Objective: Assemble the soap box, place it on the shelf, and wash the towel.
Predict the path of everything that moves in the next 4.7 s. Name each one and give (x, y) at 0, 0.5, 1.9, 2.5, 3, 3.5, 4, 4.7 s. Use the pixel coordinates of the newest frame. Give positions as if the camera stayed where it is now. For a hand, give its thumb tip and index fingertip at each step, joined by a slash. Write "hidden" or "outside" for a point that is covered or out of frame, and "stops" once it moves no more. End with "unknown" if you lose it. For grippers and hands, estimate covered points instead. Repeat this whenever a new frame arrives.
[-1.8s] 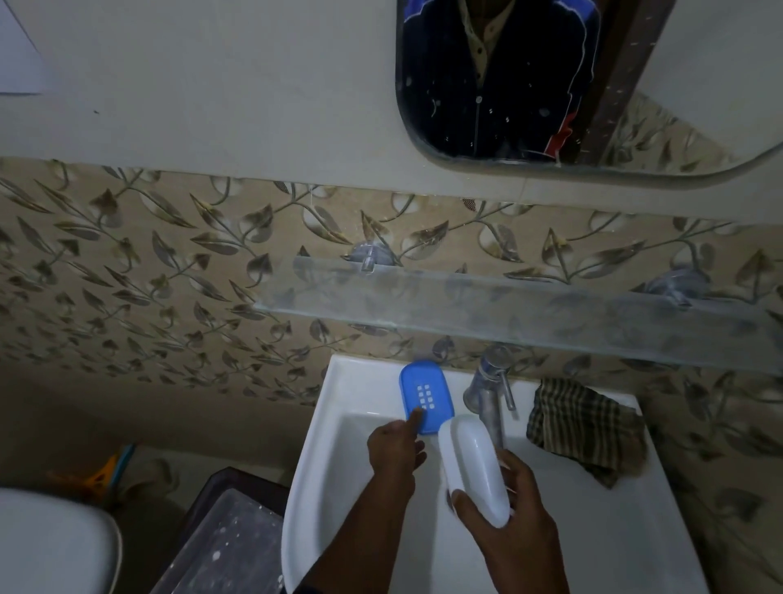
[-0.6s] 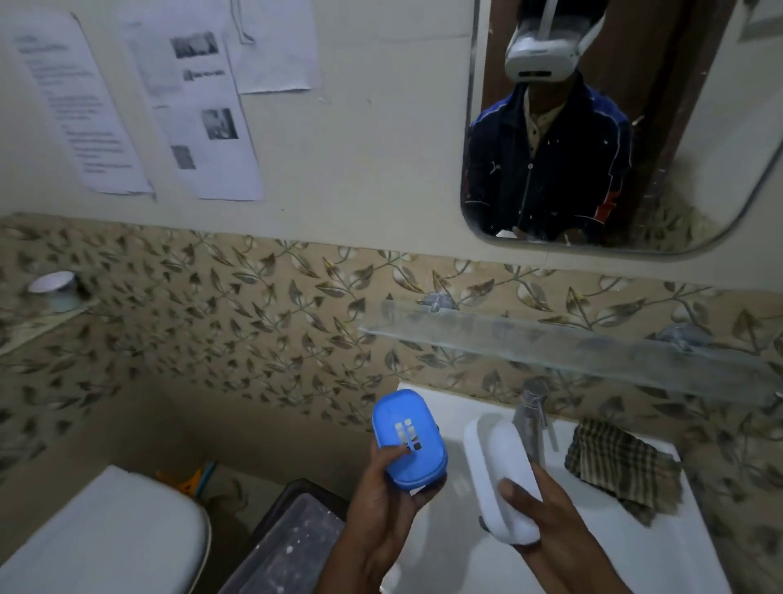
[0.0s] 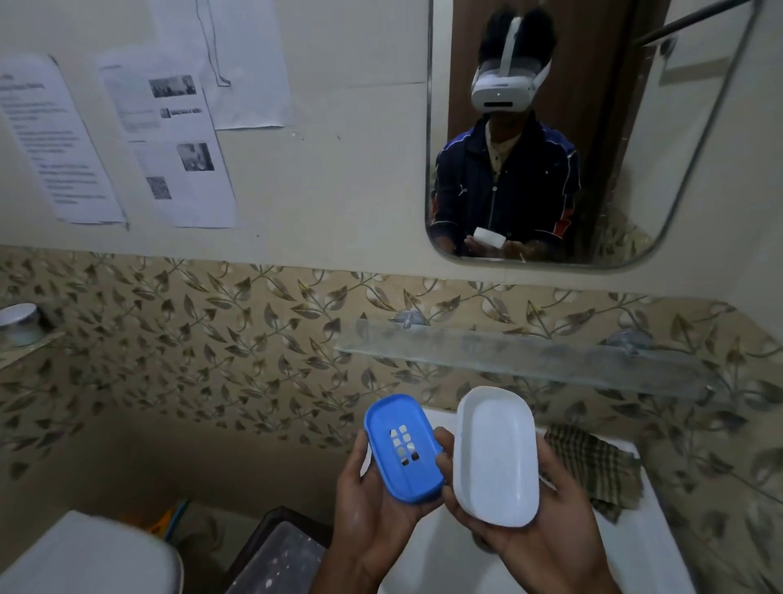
blue soap box base: (404, 448) (434, 440) (449, 415) (494, 444) (482, 410) (502, 369) (501, 361) (500, 362)
white soap box lid: (495, 456) (477, 418) (464, 375) (482, 396) (485, 377) (505, 341) stops
left hand: (374, 433)/(428, 430) (406, 415)/(457, 419) (438, 372)/(488, 370) (466, 374)/(478, 379) (460, 366)/(442, 360) (477, 336)/(473, 329) (477, 331)/(471, 328) (473, 328)/(467, 331)
right hand: (537, 446)/(473, 438) (473, 395)/(485, 359) (440, 377)/(467, 323) (457, 437)/(477, 340) (525, 394)/(534, 382) (537, 349)/(544, 346) (535, 336)/(546, 327) (544, 337)/(546, 328)

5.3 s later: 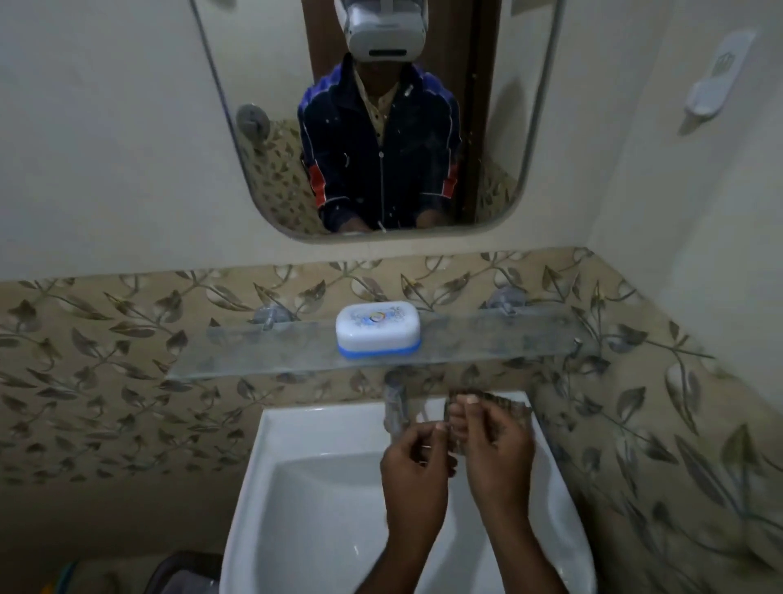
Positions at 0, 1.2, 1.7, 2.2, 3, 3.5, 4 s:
checked brown towel: (492, 412) (492, 412) (485, 435) (441, 464) (318, 547) (260, 549) (271, 525)
left hand: (439, 427)/(450, 434) (462, 438)/(436, 434) (469, 441)/(475, 435) (437, 450)/(452, 445) (287, 440)/(305, 433) (318, 400)/(289, 429) (295, 371)/(295, 391)
right hand: (472, 397)/(456, 404) (492, 433)/(486, 448) (490, 459)/(489, 454) (428, 481)/(448, 435) (408, 430)/(440, 394) (294, 555)/(310, 516) (312, 538)/(326, 504)

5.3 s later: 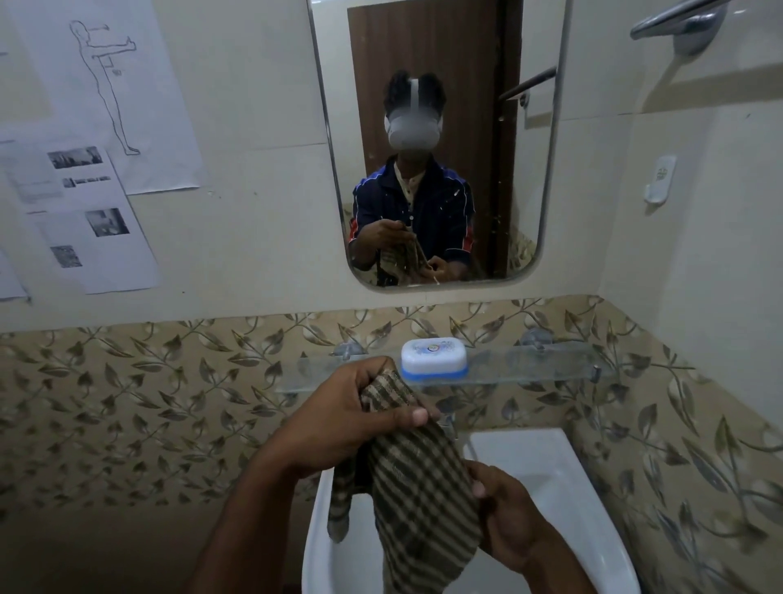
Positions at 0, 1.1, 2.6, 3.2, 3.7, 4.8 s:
checked brown towel: (414, 480) (431, 458) (438, 425) (422, 419) (428, 436) (430, 486)
left hand: (420, 411)/(428, 391) (364, 412)/(375, 409) (334, 374)/(343, 373) (313, 365)/(330, 376) (309, 383)/(328, 393) (416, 412)/(433, 413)
right hand: (476, 528)/(436, 492) (507, 413)/(500, 397) (513, 369)/(529, 357) (493, 369)/(523, 350) (507, 385)/(522, 370) (437, 397)/(434, 381)

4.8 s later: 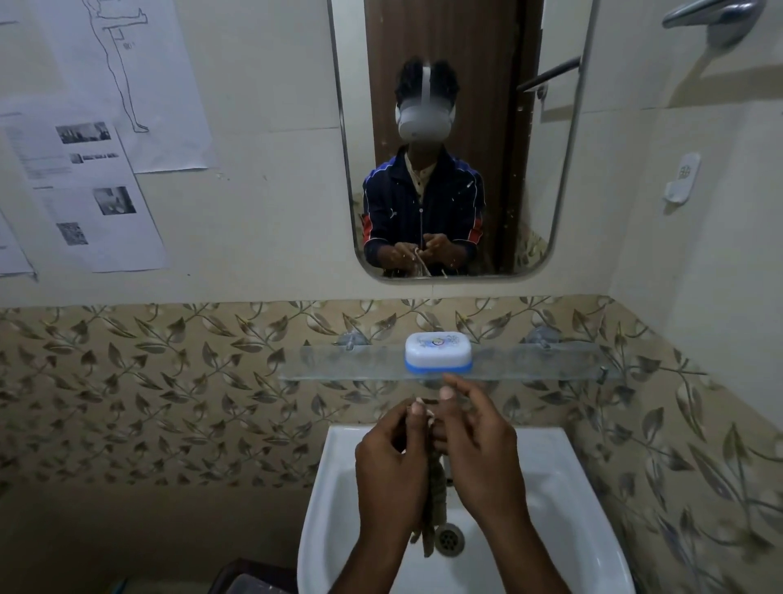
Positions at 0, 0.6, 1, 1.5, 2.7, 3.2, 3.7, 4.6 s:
checked brown towel: (432, 480) (397, 438) (357, 479) (310, 462) outside outside outside outside
left hand: (421, 405)/(437, 407) (335, 378)/(339, 365) (329, 406)/(330, 424) (240, 408)/(285, 404) outside outside outside outside
right hand: (443, 391)/(440, 375) (426, 420)/(421, 401) (377, 465)/(376, 444) (354, 417)/(336, 409) outside outside outside outside

